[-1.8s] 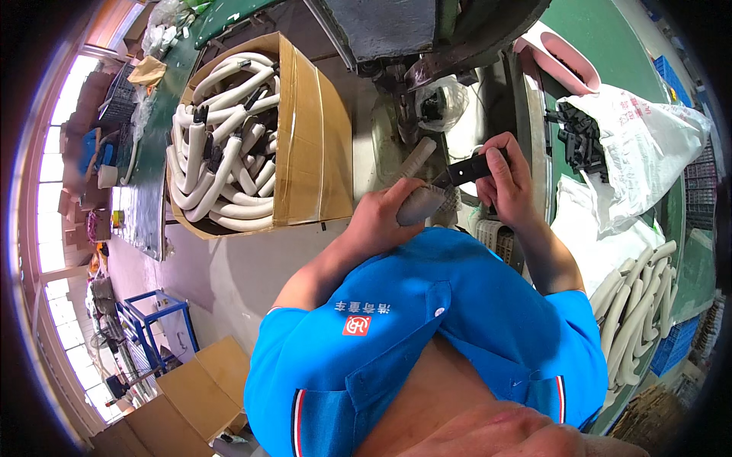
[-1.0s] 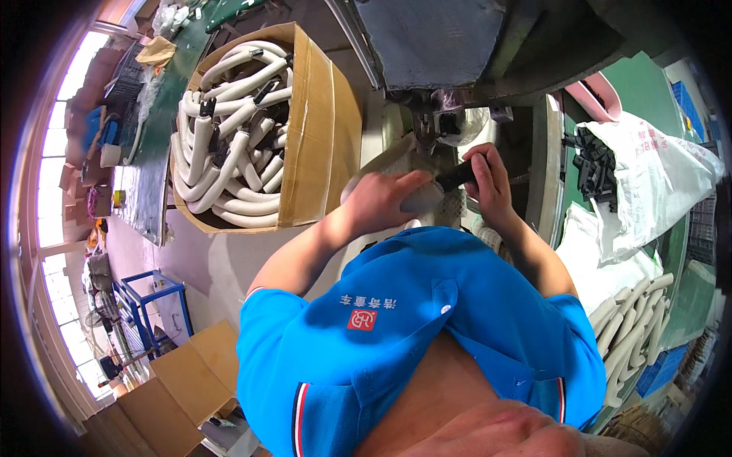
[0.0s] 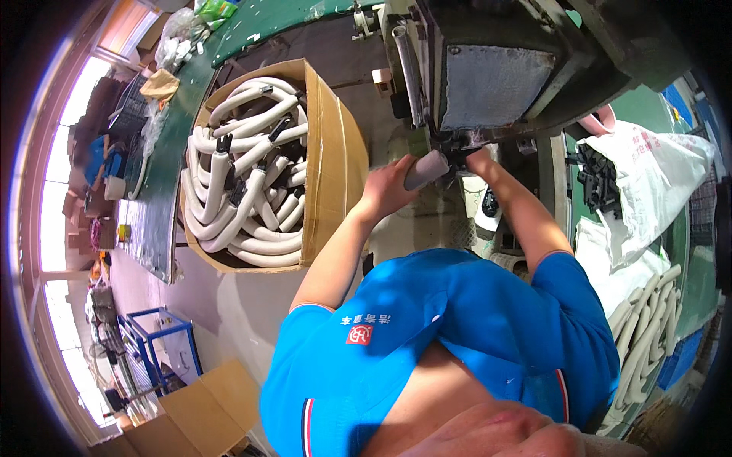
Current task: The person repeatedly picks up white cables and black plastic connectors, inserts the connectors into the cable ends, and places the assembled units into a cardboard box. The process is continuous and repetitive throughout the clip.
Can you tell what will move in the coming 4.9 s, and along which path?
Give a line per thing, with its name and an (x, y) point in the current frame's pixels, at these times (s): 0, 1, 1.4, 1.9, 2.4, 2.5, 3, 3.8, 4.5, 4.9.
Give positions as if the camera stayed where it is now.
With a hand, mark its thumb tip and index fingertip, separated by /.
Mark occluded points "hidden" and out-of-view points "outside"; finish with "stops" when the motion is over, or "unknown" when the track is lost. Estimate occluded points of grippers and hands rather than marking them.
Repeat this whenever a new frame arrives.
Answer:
white foam-covered curved tube: (423, 171) (418, 161) (377, 185) (232, 219) (210, 153) (242, 133) stops
black plastic connector: (457, 159) (459, 152) (420, 161) (117, 229) hidden hidden hidden hidden hidden hidden
white foam-covered curved tube: hidden hidden hidden hidden hidden hidden (584, 375) (589, 282) (435, 243) (449, 226)
left hand: (414, 189)/(413, 160) (406, 182)/(407, 153) (363, 201)/(365, 178) (184, 256)/(157, 258) (278, 123)/(271, 104) (353, 154)/(355, 137) (387, 212)/(391, 197) (518, 273)/(533, 248) (432, 261)/(430, 233) (438, 244)/(436, 219)
right hand: (451, 139)/(450, 134) (468, 147)/(468, 140) (453, 146)/(456, 149) (494, 166)/(490, 169) (529, 196)/(525, 198) (544, 210)/(539, 212) (592, 349)/(603, 349) (568, 275)/(589, 269) (579, 179)/(585, 176) (562, 210)/(544, 205)

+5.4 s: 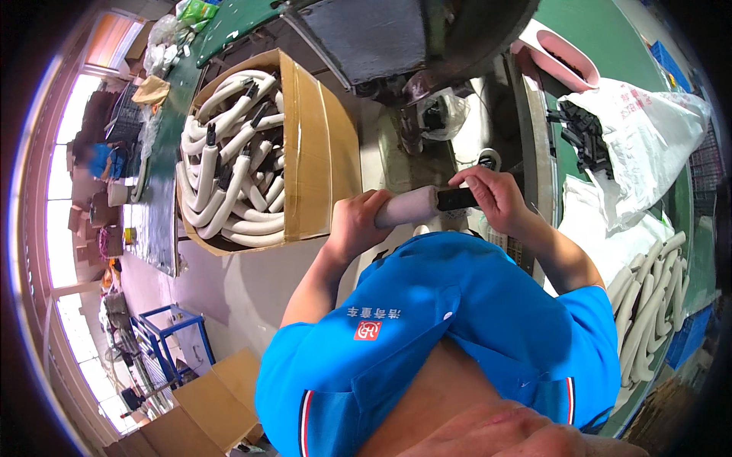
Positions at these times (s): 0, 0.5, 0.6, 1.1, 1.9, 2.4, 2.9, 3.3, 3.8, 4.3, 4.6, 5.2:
white foam-covered curved tube: (404, 208) (386, 164) (378, 145) (378, 141) (389, 136) (371, 160) (374, 188) (426, 233) (412, 212) (472, 221) (476, 204) (482, 219)
black plastic connector: (456, 199) (424, 140) (419, 120) (419, 121) (439, 116) (419, 137) (420, 162) (476, 235) (463, 200) (489, 187) (505, 179) (536, 164)
left hand: (393, 220)/(391, 201) (377, 184)/(370, 165) (371, 168)/(363, 149) (370, 162)/(366, 144) (376, 159)/(374, 142) (359, 182)/(353, 163) (369, 210)/(363, 190) (409, 244)/(411, 224) (399, 222)/(393, 199) (374, 186)/(364, 174) (509, 207)/(499, 129) (491, 241)/(489, 181)
right hand: (471, 177)/(460, 181) (432, 113)/(435, 123) (428, 103)/(430, 101) (431, 94)/(430, 102) (445, 109)/(443, 111) (429, 102)/(430, 104) (440, 103)/(432, 118) (479, 199)/(462, 218) (517, 176)/(498, 175) (476, 229)/(470, 208) (442, 259)/(440, 235) (433, 265)/(434, 230)

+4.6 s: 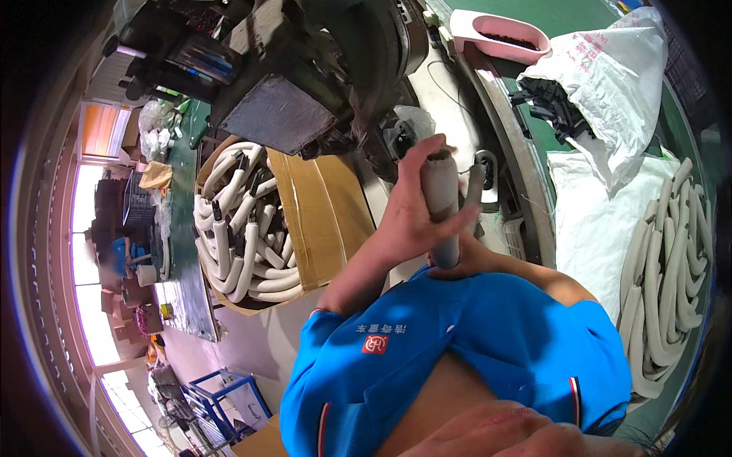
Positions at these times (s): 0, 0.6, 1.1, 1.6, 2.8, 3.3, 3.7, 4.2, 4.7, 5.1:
white foam-covered curved tube: (444, 217) (462, 228) (441, 210) (448, 195) (422, 231) (410, 246) (410, 256) (362, 191) (355, 182) (351, 174)
black plastic connector: (472, 183) (497, 157) (490, 143) hidden hidden hidden hidden hidden hidden hidden
black plastic connector: hidden hidden hidden hidden (469, 165) (443, 193) (431, 219) (387, 160) (386, 158) (389, 153)
left hand: (466, 212)/(426, 144) (469, 248)/(447, 193) (458, 234)/(433, 182) (459, 214)/(439, 174) (439, 246)/(418, 209) (427, 262)/(408, 227) (421, 273)/(410, 237) (370, 205)/(361, 173) (362, 195)/(353, 170) (355, 187)/(348, 154)
right hand: (433, 276)/(429, 254) (433, 283)/(426, 250) (440, 233)/(451, 175) (468, 152)/(458, 156) (480, 154)/(488, 148) (454, 183)/(461, 174) (438, 211)/(443, 198) (390, 141)/(394, 144) (393, 139)/(393, 134) (387, 122)/(390, 110)

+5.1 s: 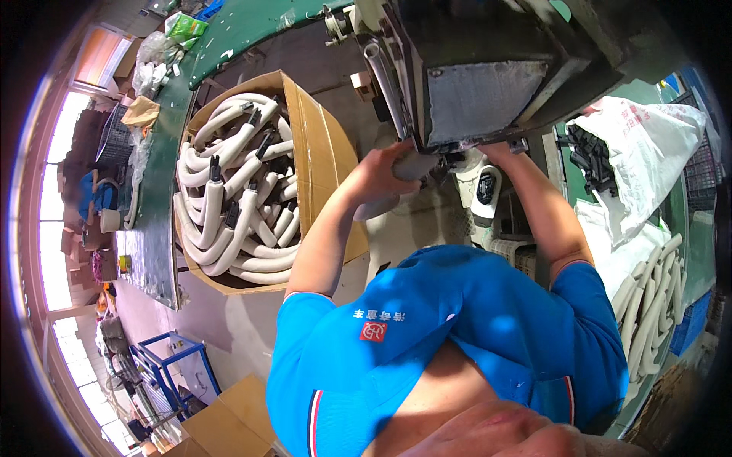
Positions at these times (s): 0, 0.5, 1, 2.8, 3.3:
white foam-covered curved tube: (409, 168) (417, 174) (420, 175) (331, 244) (213, 264)
black plastic connector: hidden hidden hidden (382, 212) (162, 100)
black plastic connector: (453, 158) (454, 158) (457, 150) (340, 192) (106, 325)
left hand: (412, 184)/(410, 144) (419, 192)/(417, 154) (429, 193)/(429, 153) (351, 247)/(331, 213) (168, 310)/(135, 302)
right hand: (459, 124)/(460, 112) (445, 126)/(450, 112) (460, 121)/(459, 124) (463, 142)/(467, 148) (507, 219)/(503, 223)

